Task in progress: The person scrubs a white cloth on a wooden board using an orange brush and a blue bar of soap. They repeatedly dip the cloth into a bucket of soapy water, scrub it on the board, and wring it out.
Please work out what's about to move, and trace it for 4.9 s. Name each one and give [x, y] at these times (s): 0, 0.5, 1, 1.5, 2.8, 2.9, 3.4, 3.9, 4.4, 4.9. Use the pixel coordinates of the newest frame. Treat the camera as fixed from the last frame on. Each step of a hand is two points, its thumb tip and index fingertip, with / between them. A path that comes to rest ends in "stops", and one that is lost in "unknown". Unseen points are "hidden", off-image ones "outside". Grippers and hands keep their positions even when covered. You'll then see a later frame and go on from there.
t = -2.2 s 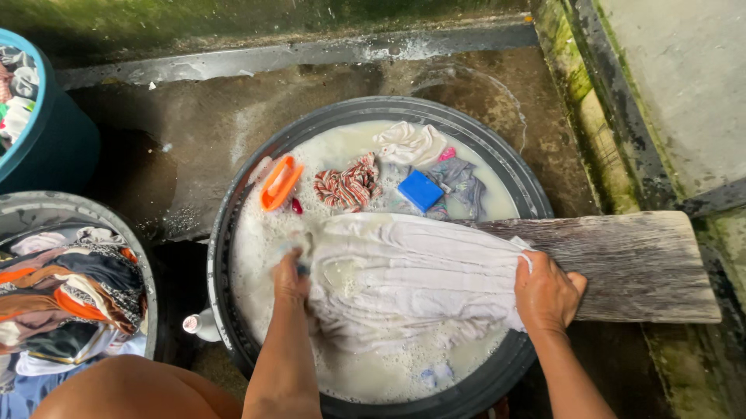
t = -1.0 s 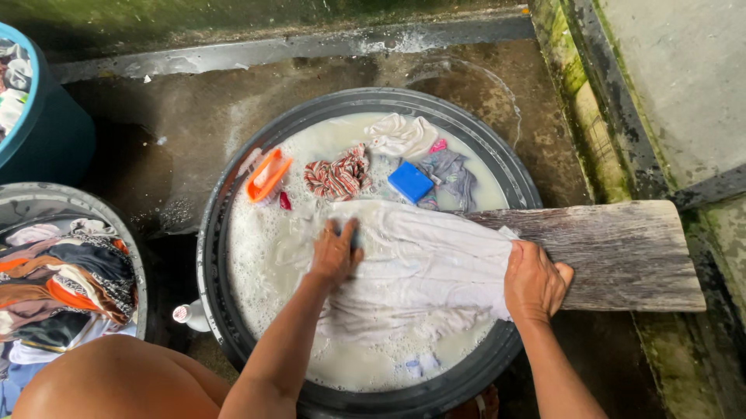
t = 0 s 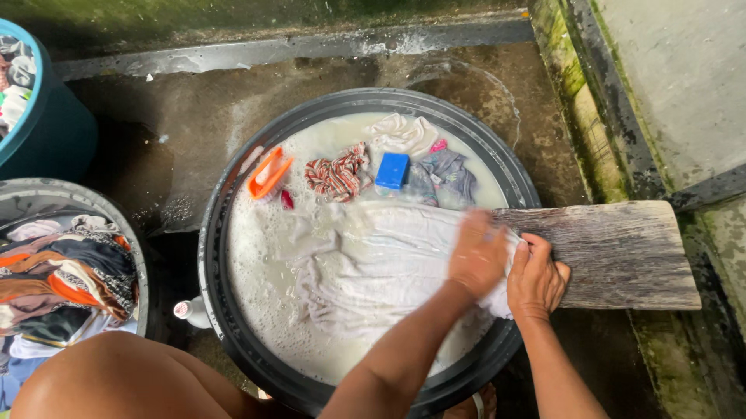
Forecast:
white cloth: [402, 262] [441, 259] [443, 268] [444, 271] [451, 273] [459, 282] [437, 277] [455, 275] [451, 278] [435, 275]
left hand: [495, 246]/[489, 223] [360, 262]/[354, 241] [445, 260]/[446, 236] [386, 241]/[371, 220] [335, 281]/[349, 272] [327, 290]/[341, 283] [503, 261]/[486, 234] [387, 241]/[371, 229] [469, 239]/[469, 217] [511, 266]/[504, 235]
right hand: [520, 246]/[528, 239] [534, 211]/[544, 196] [529, 288]/[528, 297] [536, 318]/[536, 330] [561, 252]/[554, 250] [571, 252]/[570, 253] [561, 255]/[580, 243] [560, 260]/[581, 236] [550, 256]/[589, 236] [540, 255]/[579, 233]

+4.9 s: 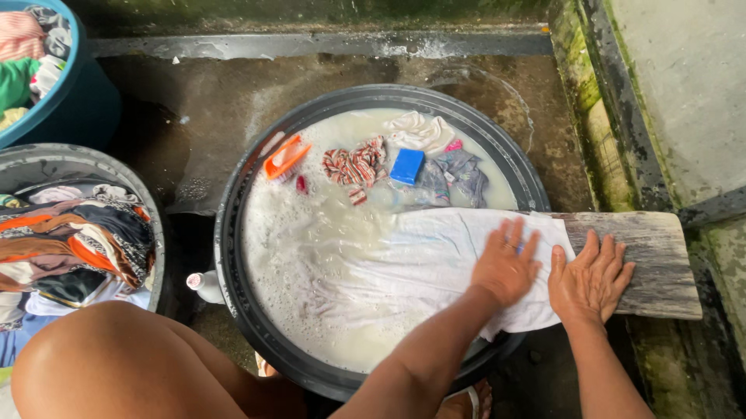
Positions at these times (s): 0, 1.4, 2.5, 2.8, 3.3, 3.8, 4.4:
white cloth: [449, 265] [461, 254] [468, 251] [465, 256] [465, 258] [477, 265] [473, 264]
small blue soap bar: [514, 250] [377, 224] [367, 166] stops
orange scrub brush: [286, 157] [286, 157] [294, 214] [305, 219] [561, 248] [397, 224] [394, 214]
left hand: [525, 260]/[520, 230] [377, 228]/[376, 227] [309, 228]/[278, 227] [307, 229]/[290, 227] [558, 268]/[529, 218] [413, 230]/[400, 200] [421, 228]/[403, 192]
right hand: [555, 251]/[595, 232] [409, 246]/[433, 219] [360, 284]/[354, 274] [541, 261]/[567, 249] [559, 262]/[564, 260] [578, 272]/[590, 280] [578, 273]/[590, 282]

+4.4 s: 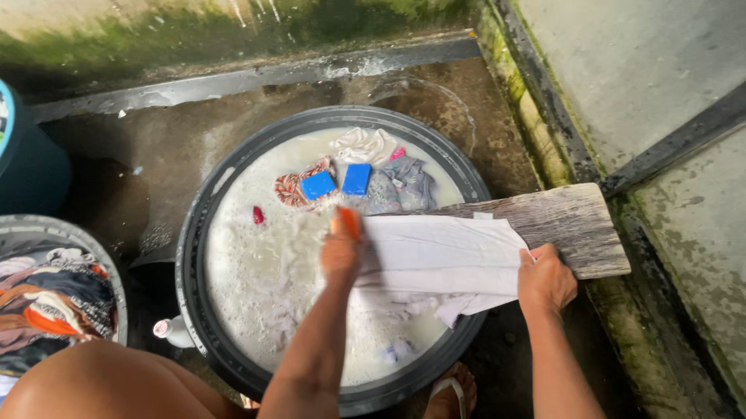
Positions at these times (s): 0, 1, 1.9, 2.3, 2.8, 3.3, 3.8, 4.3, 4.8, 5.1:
white cloth: [431, 262] [417, 259] [434, 261] [407, 257] [435, 266] [426, 270] [441, 265] [426, 261] [430, 262] [446, 272]
orange scrub brush: [347, 227] [479, 245] [364, 228] [272, 247] [287, 257] [345, 233] [345, 245] [477, 225] [337, 247] [292, 249]
left hand: [378, 236]/[354, 204] [475, 263]/[466, 222] [371, 240]/[358, 203] [289, 255]/[254, 230] [302, 268]/[267, 241] [364, 242]/[329, 217] [357, 257]/[337, 223] [467, 239]/[464, 204] [347, 261]/[322, 227] [300, 258]/[276, 231]
right hand: [524, 253]/[536, 260] [523, 251]/[537, 257] [525, 254]/[538, 258] [493, 209]/[497, 211] [492, 238]/[540, 215] [478, 232]/[488, 231] [533, 227]/[545, 228] [525, 226]/[533, 227] [519, 207]/[522, 207] [533, 218]/[553, 217]

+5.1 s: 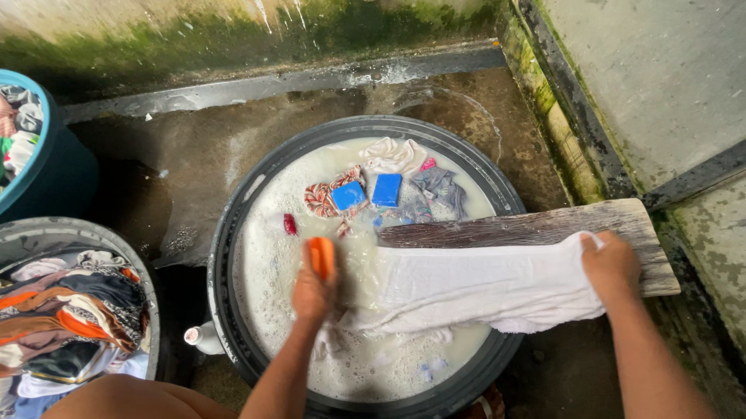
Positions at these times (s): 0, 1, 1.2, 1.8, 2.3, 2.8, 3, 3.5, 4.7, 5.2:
white cloth: [478, 287] [459, 288] [468, 292] [478, 285] [457, 286] [458, 287] [442, 289] [409, 253] [391, 251] [424, 265]
small blue soap bar: [347, 196] [347, 196] [347, 196] [347, 196] [347, 196] [347, 196] [347, 196] [353, 185] [318, 286] [337, 278]
orange scrub brush: [321, 260] [346, 257] [476, 250] [454, 255] [362, 278] [397, 252] [325, 255] [269, 239] stops
left hand: [330, 268]/[306, 240] [362, 265]/[345, 236] [476, 268]/[463, 233] [460, 273]/[440, 236] [377, 292]/[358, 256] [404, 267]/[395, 230] [328, 268]/[319, 231] [354, 198]/[363, 185] [320, 273]/[323, 265] [536, 273]/[521, 244]
right hand: [574, 236]/[593, 235] [533, 265]/[548, 265] [533, 266]/[549, 265] [527, 264]/[542, 263] [528, 263]/[544, 262] [529, 263]/[549, 262] [523, 262]/[543, 255] [455, 203]/[446, 199] [432, 280]/[453, 268] [545, 262]/[550, 242]

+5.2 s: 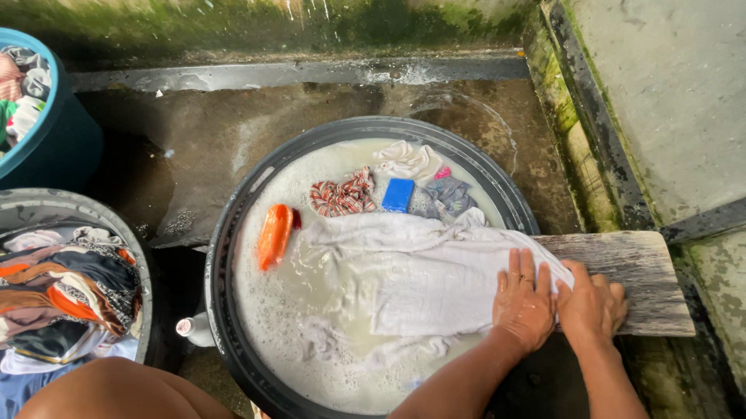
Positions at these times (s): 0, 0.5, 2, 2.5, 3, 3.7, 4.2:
white cloth: [431, 274] [446, 275] [438, 271] [439, 272] [439, 268] [448, 270] [429, 271]
small blue soap bar: [341, 278] [363, 271] [445, 243] [451, 236] [499, 278] [373, 257] hidden
left hand: [546, 294]/[533, 262] [382, 271]/[359, 255] [490, 264]/[465, 240] [484, 247]/[462, 225] [543, 291]/[552, 270] [394, 263]/[378, 244] [496, 307]/[518, 284]
right hand: [557, 284]/[564, 264] [557, 283]/[550, 256] [545, 278]/[588, 249] [544, 277]/[589, 250] [547, 274]/[588, 247] [543, 276]/[583, 249] [543, 279]/[573, 256]

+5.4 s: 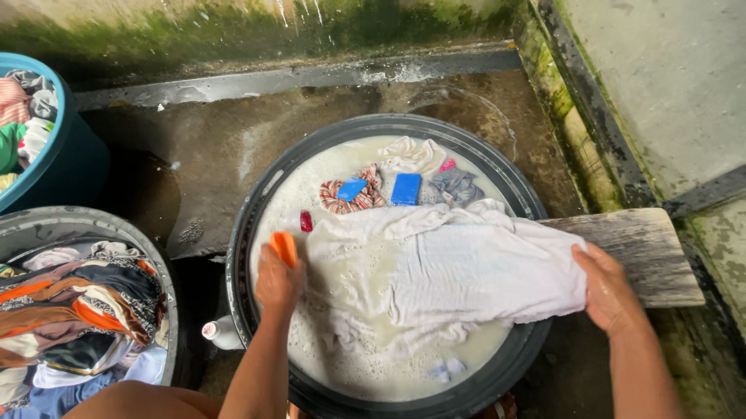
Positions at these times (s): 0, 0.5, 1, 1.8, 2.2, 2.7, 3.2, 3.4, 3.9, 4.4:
white cloth: [455, 268] [455, 268] [479, 272] [468, 274] [470, 272] [469, 273] [464, 282] [477, 289] [423, 233] [349, 286]
orange scrub brush: [284, 251] [537, 265] [360, 272] [429, 246] [390, 253] [505, 276] [454, 230] [516, 195] [452, 45] hidden
left hand: [301, 263]/[269, 243] [534, 282]/[507, 239] [369, 279]/[351, 249] [444, 256]/[419, 222] [401, 264]/[392, 232] [497, 293]/[495, 253] [458, 246]/[453, 224] [519, 218]/[506, 187] outside outside
right hand: [573, 251]/[560, 243] [577, 266]/[568, 271] [596, 281]/[587, 281] [545, 274]/[520, 276] [571, 290]/[558, 294] [588, 295]/[577, 295] [503, 263]/[497, 261] [521, 225]/[526, 214] [444, 314]/[450, 304] [454, 252]/[443, 227]

